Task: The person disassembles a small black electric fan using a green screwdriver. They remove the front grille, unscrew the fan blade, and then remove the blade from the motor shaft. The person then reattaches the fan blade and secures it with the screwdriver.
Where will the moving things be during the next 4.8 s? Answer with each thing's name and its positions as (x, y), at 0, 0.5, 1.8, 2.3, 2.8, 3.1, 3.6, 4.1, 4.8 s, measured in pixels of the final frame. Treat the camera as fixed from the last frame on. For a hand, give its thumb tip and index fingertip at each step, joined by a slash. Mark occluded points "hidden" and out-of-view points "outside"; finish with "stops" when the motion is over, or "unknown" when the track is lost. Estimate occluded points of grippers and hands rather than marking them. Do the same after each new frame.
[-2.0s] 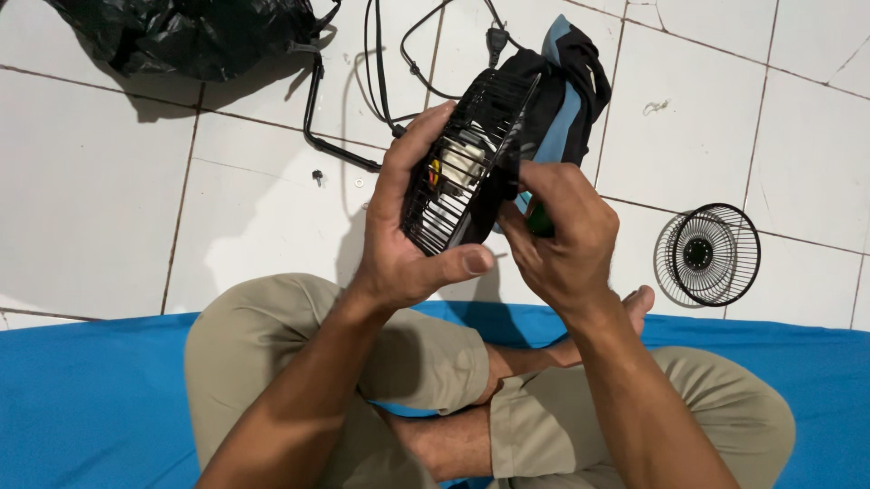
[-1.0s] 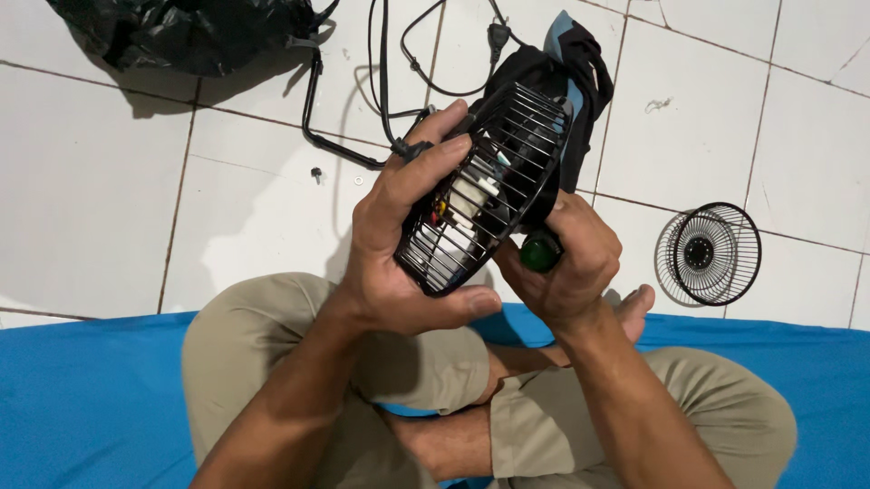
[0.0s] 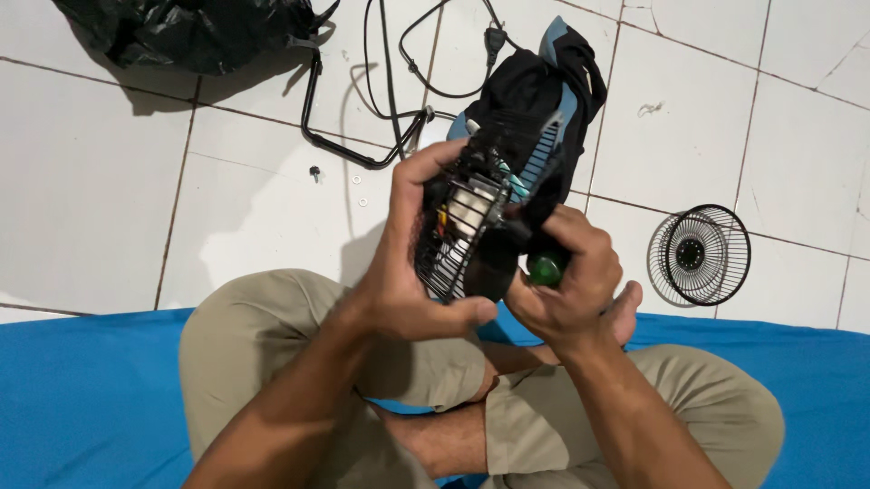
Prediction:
black fan rear grille with motor: (476, 206) (482, 228) (422, 169) (426, 172) (425, 173) (426, 182) (467, 220) (435, 180) (446, 190)
black three-blade fan propeller: (511, 238) (541, 256) (588, 188) (585, 201) (562, 212) (534, 208) (531, 219) (560, 189) (556, 179)
green-handled screwdriver: (545, 268) (568, 291) (554, 289) (552, 297) (558, 274) (561, 258) (534, 288) stops
left hand: (493, 309)/(456, 155) (498, 337)/(448, 175) (426, 251)/(383, 123) (440, 265)/(384, 133) (449, 278)/(380, 132) (485, 294)/(390, 136) (540, 338)/(418, 193) (423, 230)/(402, 146) (410, 179)/(452, 161)
right hand: (500, 246)/(548, 218) (493, 258)/(534, 243) (625, 196)/(569, 189) (612, 225)/(572, 180) (567, 244)/(564, 188) (524, 237)/(540, 199) (523, 239)/(530, 212) (570, 204)/(546, 168) (567, 189)/(520, 174)

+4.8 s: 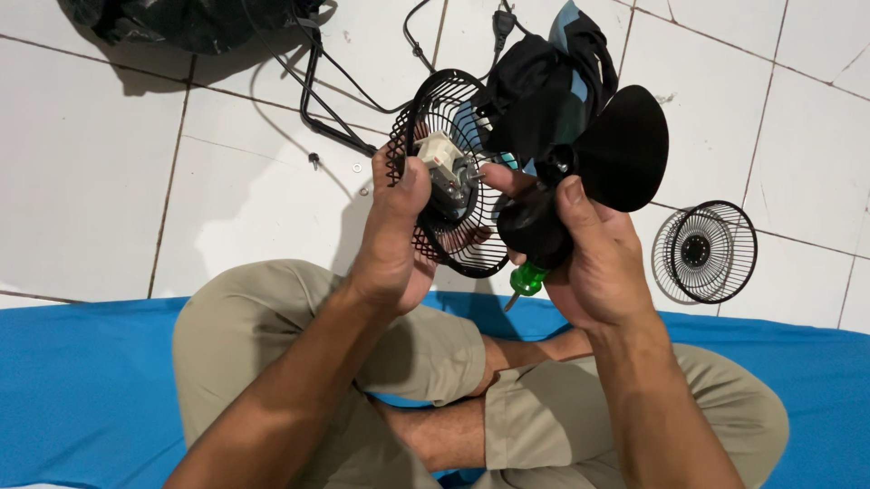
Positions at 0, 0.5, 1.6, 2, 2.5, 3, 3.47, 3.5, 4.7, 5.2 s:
black fan rear grille with motor: (449, 173) (448, 169) (462, 172) (445, 168) (457, 172) (443, 172) (439, 165) (439, 165) (430, 160) (436, 153)
black three-blade fan propeller: (563, 164) (561, 165) (560, 180) (536, 195) (554, 200) (540, 215) (555, 217) (554, 217) (531, 223) (518, 182)
green-handled screwdriver: (531, 274) (529, 275) (537, 285) (539, 289) (541, 295) (525, 289) (540, 300) (540, 300) (584, 269) (547, 197)
left hand: (413, 160)/(455, 143) (455, 199)/(426, 131) (520, 290)/(416, 130) (492, 262)/(419, 121) (521, 298)/(407, 125) (509, 289)/(403, 132) (505, 273)/(403, 114) (505, 273)/(403, 114) (493, 261)/(392, 119) (342, 168)/(423, 139)
right hand: (575, 175)/(525, 158) (579, 176)/(518, 165) (563, 198)/(547, 153) (523, 224)/(555, 177) (545, 220)/(552, 155) (526, 239)/(555, 185) (549, 245)/(550, 183) (552, 244)/(552, 183) (523, 263)/(560, 205) (534, 204)/(554, 172)

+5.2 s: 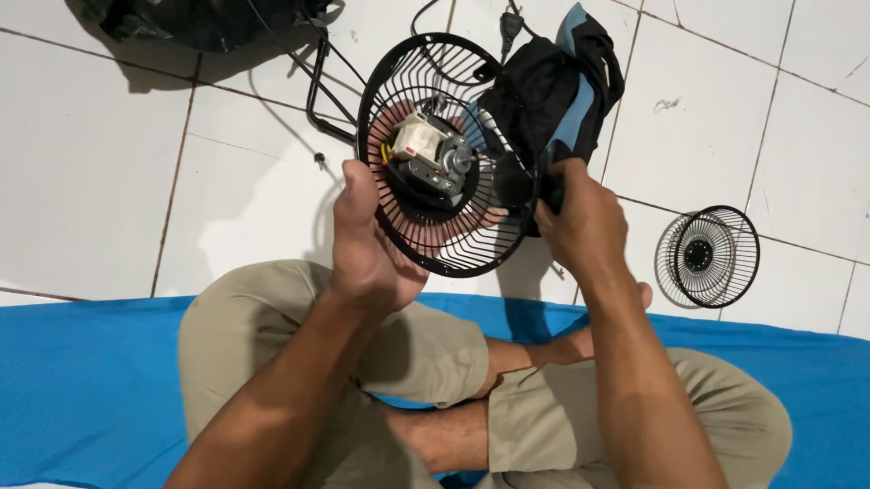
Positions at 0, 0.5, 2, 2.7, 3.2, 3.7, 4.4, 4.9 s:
black fan rear grille with motor: (442, 155) (447, 156) (486, 195) (465, 179) (497, 203) (479, 192) (493, 196) (474, 185)
green-handled screwdriver: (552, 198) (623, 191) (568, 240) (585, 234) (576, 227) (596, 216) (570, 226) (610, 212)
left hand: (348, 169)/(429, 140) (338, 150)/(436, 135) (530, 328)/(433, 162) (515, 301)/(423, 136) (536, 341)/(449, 170) (523, 323)/(432, 158) (531, 329)/(446, 162) (516, 309)/(426, 152)
right hand: (539, 206)/(560, 173) (590, 149)/(605, 178) (533, 203)/(535, 189) (531, 201)/(534, 194) (522, 207)/(533, 207) (554, 192)/(552, 202) (519, 206)/(538, 202) (569, 178)/(574, 186)

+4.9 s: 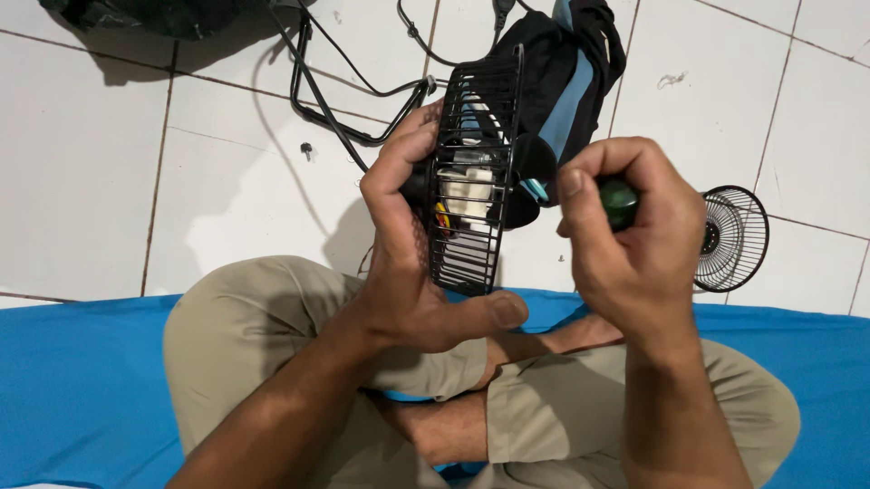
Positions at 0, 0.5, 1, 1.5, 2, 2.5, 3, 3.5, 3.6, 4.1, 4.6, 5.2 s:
black fan rear grille with motor: (472, 179) (473, 177) (483, 183) (474, 176) (471, 176) (478, 177) (479, 178) (471, 176) (464, 173) (458, 161) (457, 162) (465, 171)
green-handled screwdriver: (614, 204) (599, 222) (576, 213) (592, 215) (555, 248) (543, 247) (534, 247) (535, 250) (536, 250) (618, 246) (655, 236) (590, 243)
left hand: (517, 309)/(419, 145) (520, 305)/(421, 141) (532, 320)/(431, 152) (524, 308)/(421, 146) (523, 305)/(414, 149) (532, 316)/(423, 154) (529, 318)/(426, 156) (529, 307)/(415, 134) (512, 309)/(414, 131) (332, 192)/(436, 159) (314, 178)/(441, 153) (385, 228)/(395, 127)
right hand: (571, 169)/(576, 177) (533, 199)/(554, 172) (518, 190)/(521, 195) (538, 183)/(539, 191) (517, 202)/(510, 203) (524, 204)/(511, 200) (525, 209)/(517, 205) (530, 200)/(519, 200) (533, 198)/(524, 198) (613, 196)/(598, 213) (585, 205)/(604, 187) (519, 219)/(529, 184)

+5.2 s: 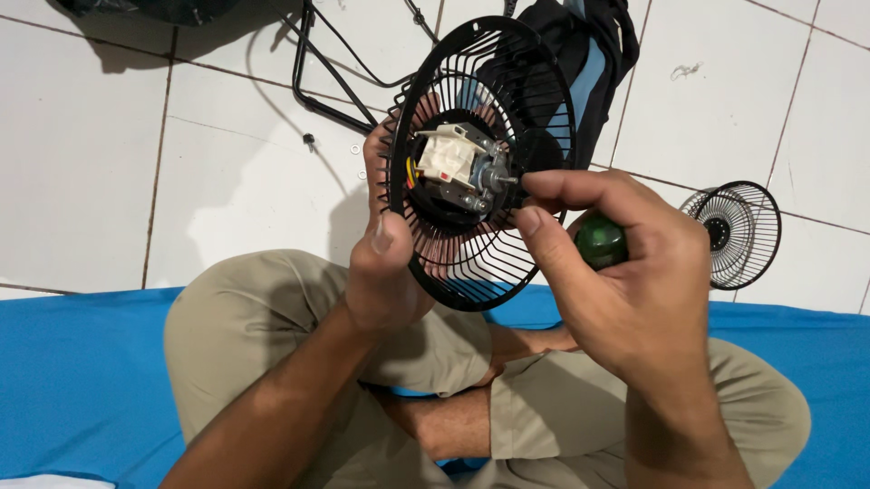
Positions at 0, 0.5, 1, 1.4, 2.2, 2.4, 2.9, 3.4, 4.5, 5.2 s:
black fan rear grille with motor: (472, 166) (481, 182) (484, 190) (491, 192) (520, 215) (528, 221) (532, 228) (510, 219) (408, 140) (477, 181)
green-handled screwdriver: (600, 242) (588, 239) (597, 240) (604, 245) (621, 228) (619, 227) (600, 228) (614, 225) (734, 192) (581, 232)
left hand: (389, 224)/(400, 120) (475, 288)/(433, 127) (492, 318)/(441, 136) (498, 330)/(444, 153) (527, 372)/(457, 180) (531, 380)/(468, 186) (523, 389)/(469, 192) (512, 377)/(455, 182) (381, 232)/(329, 83) (484, 308)/(429, 119)
right hand: (527, 217)/(538, 180) (515, 214)/(530, 182) (523, 213)/(532, 199) (531, 216)/(543, 203) (574, 212)/(564, 196) (559, 208)/(555, 203) (545, 216)/(553, 202) (570, 206)/(568, 212) (689, 164)/(703, 146) (516, 204)/(521, 186)

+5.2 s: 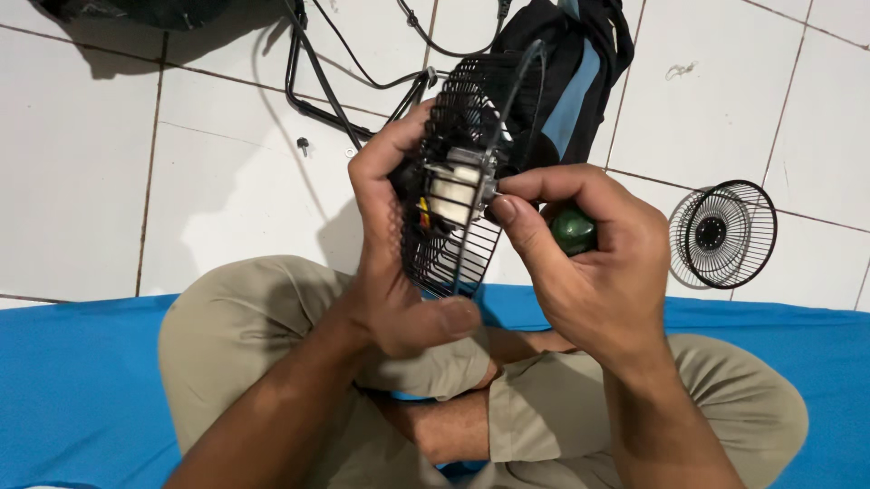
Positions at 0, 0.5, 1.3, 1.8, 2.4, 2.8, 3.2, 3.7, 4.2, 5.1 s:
black fan rear grille with motor: (465, 179) (463, 173) (465, 174) (467, 170) (484, 184) (499, 192) (511, 216) (498, 238) (485, 246) (488, 238)
green-handled screwdriver: (572, 230) (577, 237) (577, 231) (575, 231) (573, 225) (580, 226) (585, 241) (574, 258) stops
left hand: (473, 307)/(417, 119) (402, 265)/(396, 118) (460, 284)/(416, 117) (465, 294)/(418, 117) (518, 325)/(424, 150) (532, 337)/(424, 159) (555, 347)/(450, 238) (526, 292)/(446, 260) (458, 361)/(414, 286) (448, 325)/(418, 277)
right hand: (506, 202)/(512, 185) (506, 207)/(516, 189) (507, 194)/(523, 191) (508, 195)/(522, 194) (514, 197)/(518, 189) (520, 206)/(522, 191) (541, 239)/(533, 206) (512, 286)/(512, 238) (494, 273)/(499, 233) (492, 279)/(505, 233)

